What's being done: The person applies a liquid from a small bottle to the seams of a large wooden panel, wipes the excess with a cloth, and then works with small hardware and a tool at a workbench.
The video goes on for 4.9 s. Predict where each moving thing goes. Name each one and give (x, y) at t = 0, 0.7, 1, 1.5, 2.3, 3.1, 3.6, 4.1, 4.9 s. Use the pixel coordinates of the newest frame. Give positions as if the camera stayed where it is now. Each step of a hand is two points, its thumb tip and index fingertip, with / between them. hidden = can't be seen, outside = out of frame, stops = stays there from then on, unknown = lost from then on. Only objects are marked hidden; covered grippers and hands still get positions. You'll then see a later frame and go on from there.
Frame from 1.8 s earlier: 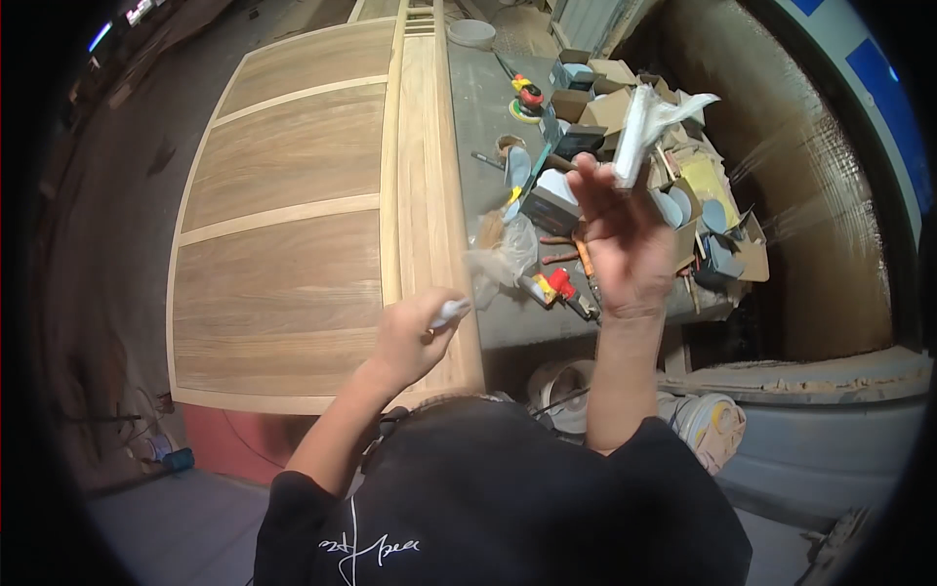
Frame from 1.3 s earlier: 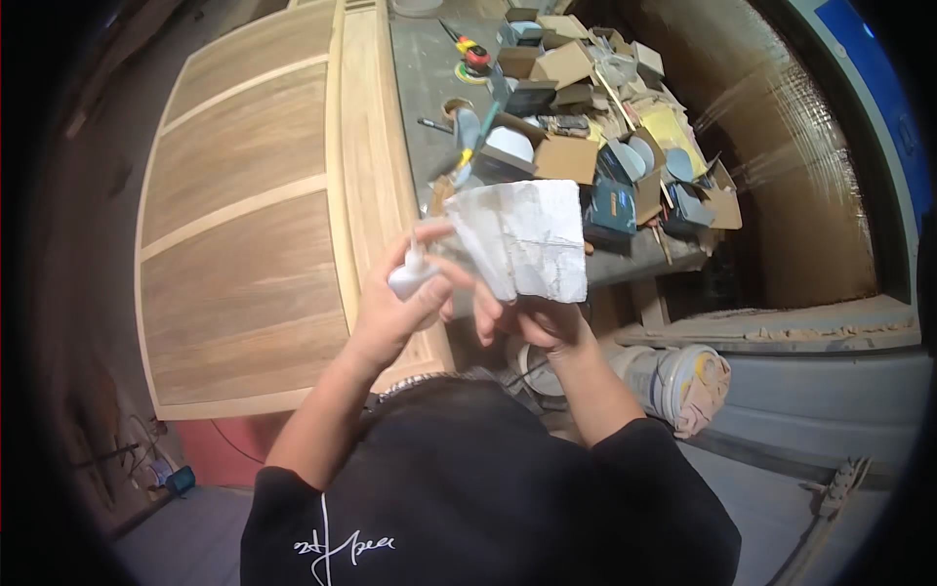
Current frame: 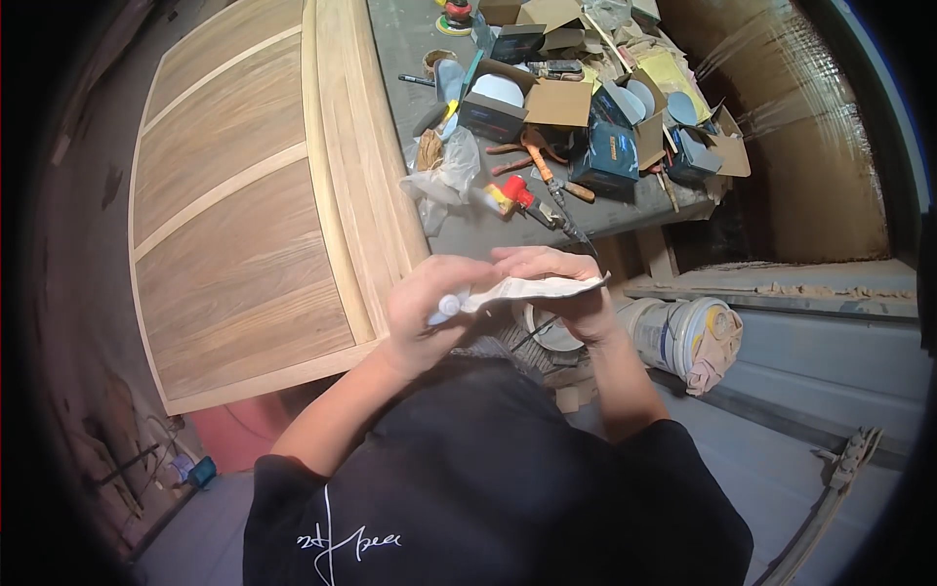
small white glue bottle: (445, 308) (440, 351) (429, 335) (375, 354) (384, 314) (392, 314) (390, 313) (389, 312) (381, 303)
folded white sandpaper sheet: (530, 289) (521, 315) (534, 278) (522, 218) (502, 215) (506, 223) (504, 229) (503, 241) (502, 255)
left hand: (479, 303)/(484, 266) (478, 329)/(475, 299) (476, 335)/(452, 302) (409, 351)/(385, 350) (391, 314)/(393, 306) (399, 311)/(384, 316) (395, 310)/(383, 315) stops
right hand: (528, 297)/(510, 274) (519, 322)/(501, 302) (511, 311)/(504, 267) (525, 238)/(520, 219) (508, 234)/(505, 216) (514, 245)/(512, 225) (514, 250)/(511, 231) unknown

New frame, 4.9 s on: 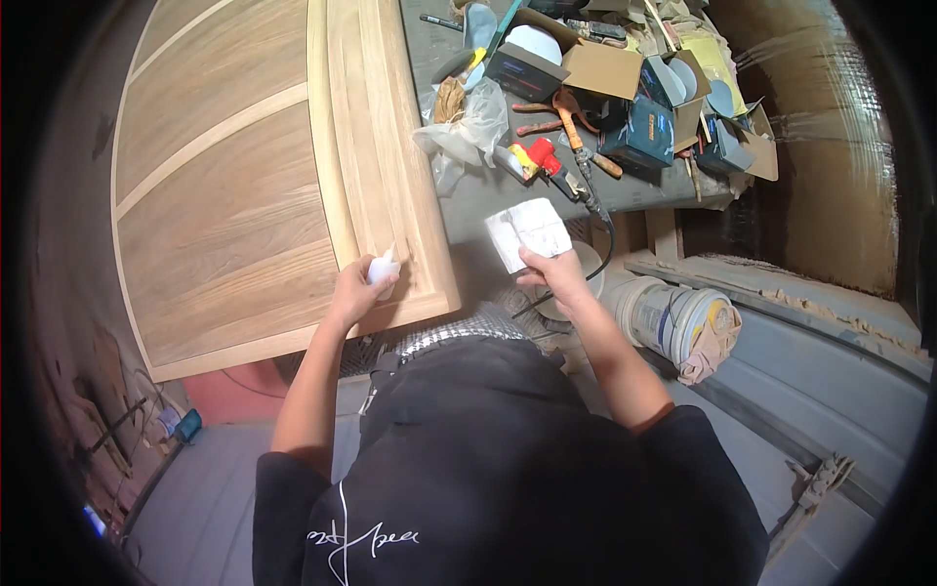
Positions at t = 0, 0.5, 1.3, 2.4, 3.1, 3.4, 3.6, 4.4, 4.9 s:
small white glue bottle: (382, 268) (357, 275) (438, 204) (578, 256) (590, 269) (587, 272) (585, 272) (584, 276) (581, 253)
folded white sandpaper sheet: (527, 233) (468, 198) (481, 189) stops
wooden-handled metal blade tool: (596, 160) (596, 160) (601, 167) (624, 258) (644, 281) (620, 279) (610, 278) (631, 278) (636, 260)
left hand: (394, 274)/(383, 273) (385, 272)/(378, 269) (463, 202)/(448, 197) (586, 267)/(576, 253) (591, 279)/(585, 264) (588, 280)/(587, 265) (588, 279)/(585, 266) (607, 294)/(608, 266) (597, 277)/(586, 247)
right hand: (521, 250)/(526, 231) (471, 213)/(478, 197) (591, 170)/(598, 165) (603, 271)/(615, 277) (625, 294)/(630, 303) (604, 296)/(613, 300) (598, 295)/(606, 296) (616, 295)/(624, 299) (626, 287)/(619, 287)

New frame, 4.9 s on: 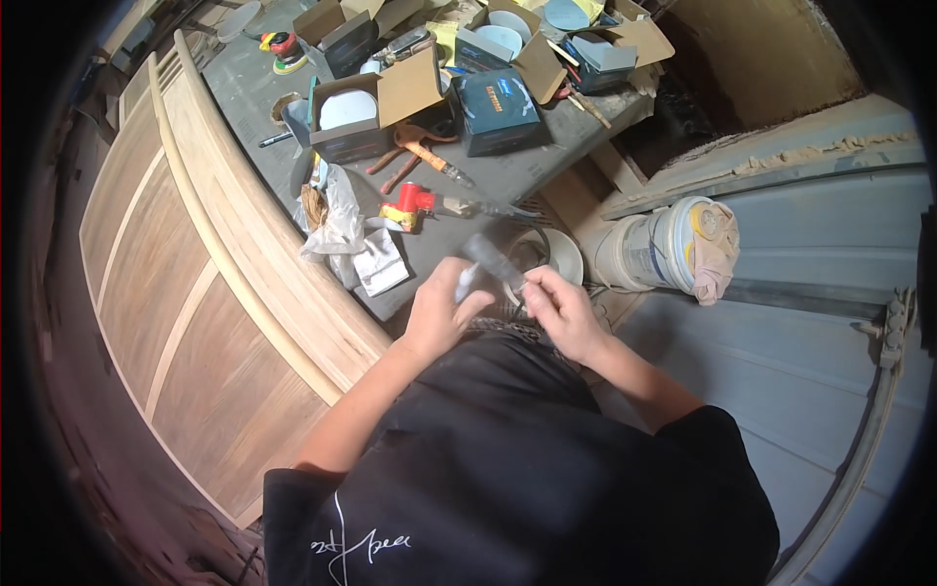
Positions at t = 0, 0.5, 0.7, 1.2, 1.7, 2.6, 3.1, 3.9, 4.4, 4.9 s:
wooden-handled metal blade tool: (502, 267) (479, 276) (478, 276) (469, 273) (467, 272) (465, 270) (463, 255) (465, 247) (466, 245) (481, 234)
left hand: (492, 296)/(470, 271) (499, 303)/(492, 281) (501, 303)/(492, 278) (490, 296)/(479, 279) (490, 293)/(476, 282) (488, 292)/(476, 278) (480, 274)/(469, 266) (483, 270)/(468, 264) (483, 270)/(468, 263) (488, 276)/(466, 260)
right hand: (524, 290)/(522, 291) (507, 295)/(503, 296) (506, 297)/(500, 298) (499, 296)/(489, 290) (496, 295)/(487, 290) (495, 292)/(485, 293) (489, 271)/(492, 292) (490, 265)/(484, 282) (491, 262)/(485, 282) (501, 244)/(486, 261)

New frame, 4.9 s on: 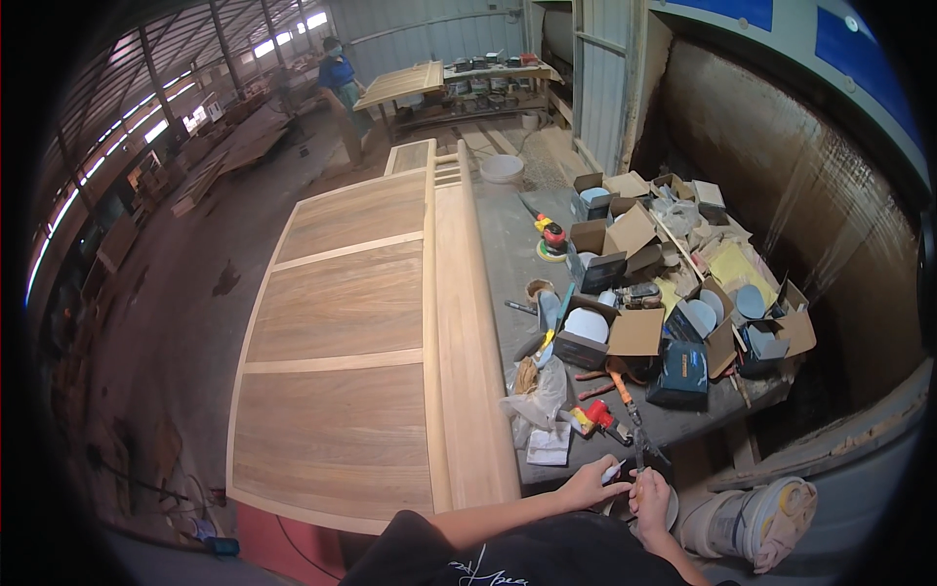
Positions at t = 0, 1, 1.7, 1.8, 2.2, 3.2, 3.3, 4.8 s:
small white glue bottle: (611, 472) (575, 481) (550, 493) (531, 492) (532, 485) (519, 458) (517, 455) (479, 458)
wooden-handled metal blade tool: (640, 456) (645, 434) (645, 412) (628, 411) (626, 408) (645, 415) stops
left hand: (628, 485)/(617, 470) (590, 493)/(582, 479) (565, 501)/(565, 504) (554, 498)/(558, 497) (553, 488)/(554, 489) (536, 454)/(539, 457) (534, 451)/(536, 456) (491, 448)/(495, 451)
right hand: (649, 467)/(632, 475) (644, 449)/(647, 452) (653, 422)/(653, 413) (646, 413)/(646, 409) (643, 411)/(642, 405) (631, 413)/(631, 404) (626, 413)/(625, 406) (547, 343)/(551, 344)

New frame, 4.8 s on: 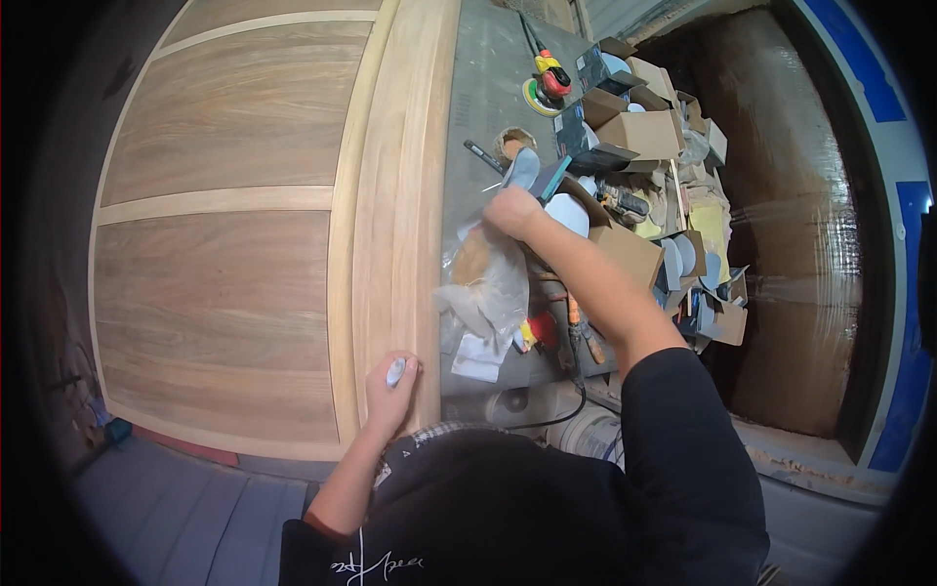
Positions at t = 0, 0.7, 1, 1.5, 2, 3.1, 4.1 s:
small white glue bottle: (395, 372) (555, 401) (586, 440) (585, 455) (583, 459) (578, 455) (574, 455)
yellow utility knife: hidden (626, 412) (621, 457) (619, 476) (615, 481) (608, 478) (605, 479)
left hand: (413, 361)/(416, 363) (568, 417)/(562, 396) (598, 449)/(595, 430) (595, 464)/(586, 448) (589, 470)/(588, 449) (584, 466)/(578, 446) (579, 470)/(573, 450)
right hand: (501, 216)/(504, 218) (604, 419)/(607, 402) (601, 450)/(596, 445) (602, 465)/(591, 470) (599, 469)/(590, 473) (593, 466)/(586, 470) (590, 468)/(585, 472)

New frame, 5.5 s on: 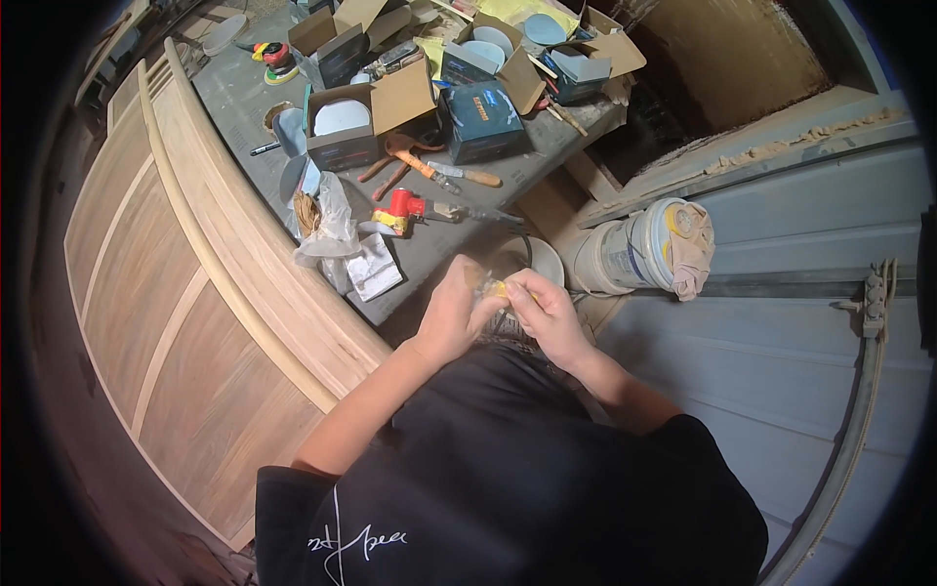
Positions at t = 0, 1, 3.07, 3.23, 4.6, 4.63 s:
small white glue bottle: (482, 286) (486, 285) (470, 329) (467, 321) (360, 414) (358, 417)
yellow utility knife: (498, 289) (496, 288) (482, 280) (482, 278) (351, 179) (348, 183)
left hand: (502, 298)/(483, 276) (506, 302)/(484, 271) (513, 356)/(476, 315) (505, 326)/(478, 304) (368, 403)/(363, 401) (365, 404)/(361, 401)
right hand: (510, 287)/(501, 299) (511, 285)/(506, 299) (493, 302)/(479, 292) (492, 299)/(478, 289) (353, 187)/(346, 170) (352, 195)/(344, 179)

